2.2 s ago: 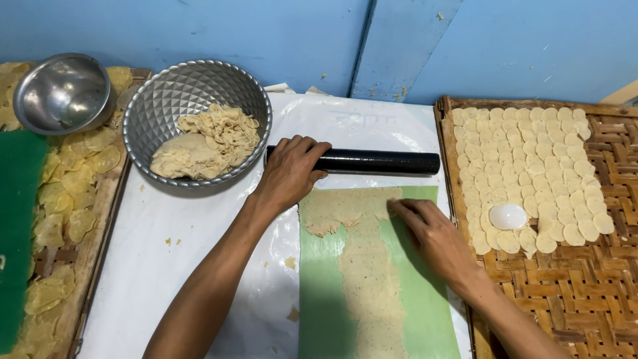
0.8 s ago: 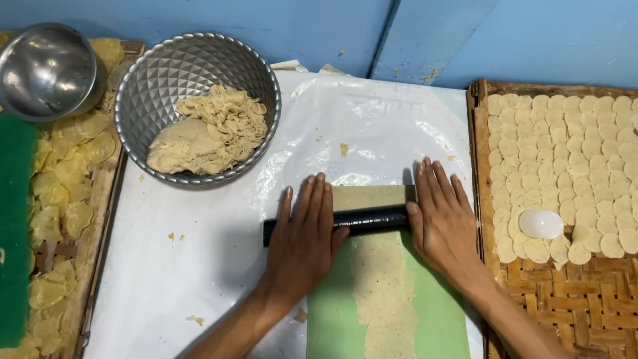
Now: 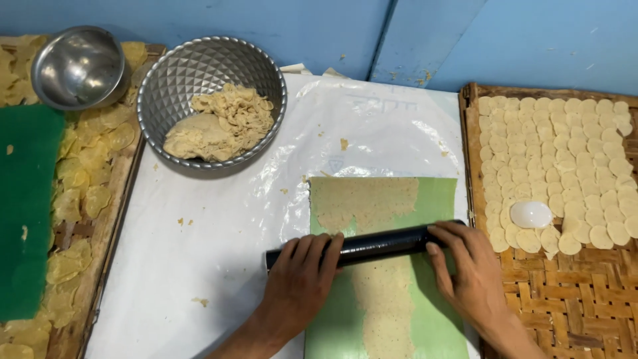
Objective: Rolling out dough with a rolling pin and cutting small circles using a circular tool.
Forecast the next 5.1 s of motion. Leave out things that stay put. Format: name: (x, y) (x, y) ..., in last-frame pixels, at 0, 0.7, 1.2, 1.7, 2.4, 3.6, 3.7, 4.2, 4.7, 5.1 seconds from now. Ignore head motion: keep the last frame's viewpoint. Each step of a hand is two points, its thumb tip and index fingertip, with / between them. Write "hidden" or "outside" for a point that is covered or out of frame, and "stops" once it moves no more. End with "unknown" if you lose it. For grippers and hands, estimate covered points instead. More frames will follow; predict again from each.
black rolling pin: (366, 247) (375, 210) (375, 203) (378, 229) (373, 201) (360, 146) (360, 145) (348, 144) (378, 146) (372, 135)
left hand: (338, 264)/(339, 233) (355, 214)/(340, 176) (356, 211)/(340, 173) (362, 270)/(344, 225) (360, 196)/(337, 156) (324, 125)/(313, 136) (324, 126)/(312, 137) (314, 124)/(305, 134) (309, 124)/(304, 125) (314, 131)/(312, 127)
right hand: (429, 247)/(433, 228) (395, 191)/(398, 159) (396, 184)/(398, 156) (402, 232)/(414, 194) (392, 171)/(402, 144) (426, 183)/(426, 181) (425, 174)/(425, 174) (391, 138)/(397, 131) (259, 100)/(262, 99) (244, 86)/(242, 80)

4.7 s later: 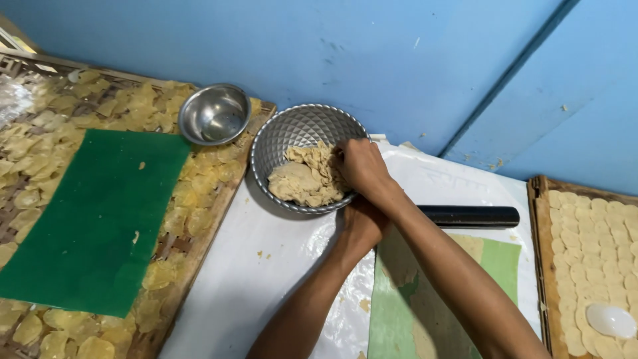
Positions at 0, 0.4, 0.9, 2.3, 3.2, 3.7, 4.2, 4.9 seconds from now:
black rolling pin: (439, 215) (431, 205) (430, 209) (439, 213) (436, 213) (453, 211) (445, 259) (441, 274)
small piece of dough: hidden (332, 145) (330, 140) (512, 259) (511, 269) (495, 268) stops
left hand: (376, 185)/(369, 185) (378, 192)/(374, 188) (377, 196)/(379, 198) (425, 208)/(415, 202) (418, 221)/(417, 203) (426, 223)/(427, 201) (420, 267)/(426, 240) (418, 277)/(437, 259)
right hand: (337, 158)/(339, 158) (331, 146)/(331, 141) (342, 130)/(330, 133) (486, 258)/(491, 247) (489, 264)/(486, 259) (503, 251)/(501, 235) (583, 247)/(551, 236) (500, 275)/(508, 243)

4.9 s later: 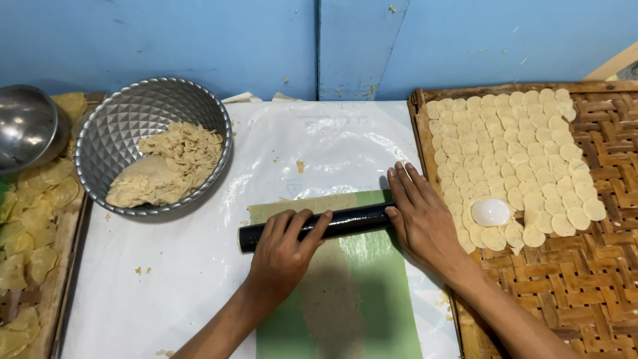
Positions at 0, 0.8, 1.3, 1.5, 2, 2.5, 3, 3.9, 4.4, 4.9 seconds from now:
black rolling pin: (334, 224) (335, 224) (340, 254) (340, 262) (337, 228) (334, 220) (331, 193) (329, 160) (330, 157) (328, 153)
left hand: (315, 235)/(327, 211) (331, 239)/(332, 212) (337, 265)/(336, 242) (333, 272)/(341, 254) (336, 243)/(328, 205) (345, 235)/(324, 193) (337, 168)/(314, 140) (318, 128)/(309, 144) (313, 125)/(307, 141) (315, 114)/(302, 135)
right hand: (386, 206)/(391, 171) (382, 197)/(385, 167) (394, 256)/(406, 220) (399, 268)/(406, 227) (378, 231)/(386, 189) (375, 216)/(382, 176) (375, 148)/(379, 120) (375, 155)/(372, 149) (357, 163)/(350, 157) (383, 164)/(377, 158)

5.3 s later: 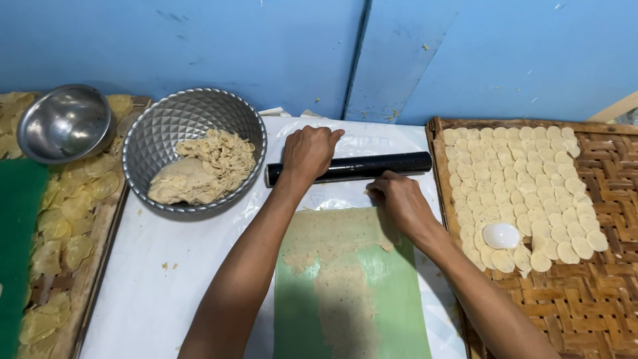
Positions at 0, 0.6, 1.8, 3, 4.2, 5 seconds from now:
black rolling pin: (349, 169) (351, 169) (364, 224) (361, 226) (358, 214) (352, 186)
left hand: (339, 130)/(325, 150) (343, 133)/(329, 151) (369, 236)/(362, 210) (397, 214)/(405, 208) (378, 217)/(364, 182) (349, 198)/(346, 170)
right hand: (374, 196)/(370, 191) (408, 233)/(402, 228) (422, 218)/(424, 198) (414, 227)/(420, 200) (408, 202)/(412, 183) (414, 159)/(413, 147)

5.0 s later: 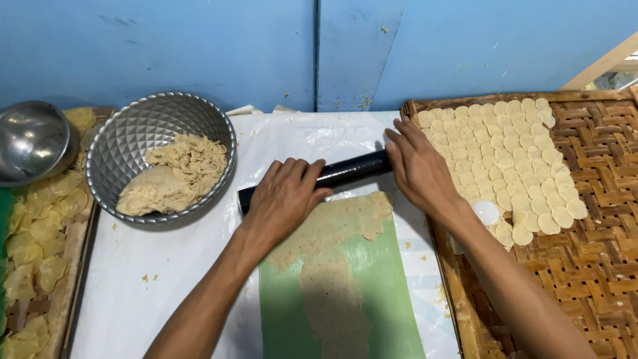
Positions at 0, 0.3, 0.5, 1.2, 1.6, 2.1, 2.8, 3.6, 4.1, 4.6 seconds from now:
black rolling pin: (327, 177) (331, 211) (333, 207) (341, 236) (337, 232) (332, 210) (322, 178) (324, 167) (327, 182) (333, 223)
left hand: (326, 191)/(320, 162) (336, 224)/(330, 195) (336, 218)/(330, 191) (330, 259)/(342, 228) (327, 243)/(337, 219) (339, 211)/(317, 175) (307, 168)/(293, 169) (305, 148)/(294, 156) (318, 196)/(308, 172) (335, 236)/(328, 206)
right hand: (388, 144)/(387, 131) (391, 191)/(391, 173) (385, 186)/(386, 168) (398, 240)/(415, 206) (395, 230)/(405, 198) (375, 190)/(374, 164) (385, 144)/(384, 133) (400, 220)/(393, 218) (396, 237)/(387, 227) (414, 201)/(408, 189)

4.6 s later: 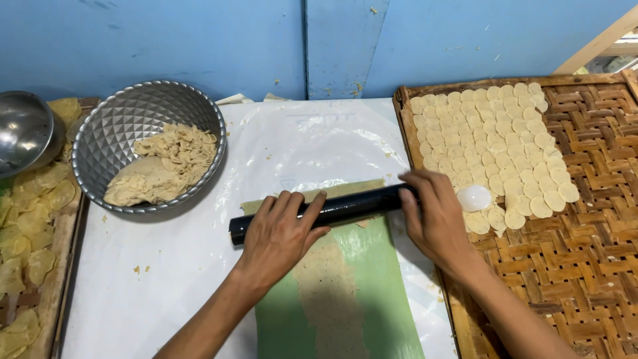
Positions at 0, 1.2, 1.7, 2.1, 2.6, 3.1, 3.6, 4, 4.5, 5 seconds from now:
black rolling pin: (325, 212) (322, 212) (323, 215) (331, 233) (342, 270) (329, 234) (312, 191) (307, 174) (324, 202) (335, 227)
left hand: (327, 225)/(320, 195) (317, 222)/(318, 197) (324, 208)/(301, 175) (339, 266)/(315, 221) (338, 291)/(330, 260) (323, 247)/(316, 221) (315, 189)/(299, 170) (303, 184)/(290, 166) (326, 214)/(313, 186) (336, 271)/(328, 232)
right hand: (404, 188)/(399, 176) (366, 169)/(369, 152) (360, 187)/(361, 156) (375, 232)/(380, 195) (393, 278)/(398, 248) (372, 232)/(374, 199) (337, 148)/(340, 125) (365, 139)/(357, 125) (371, 165)/(373, 150) (385, 225)/(391, 181)

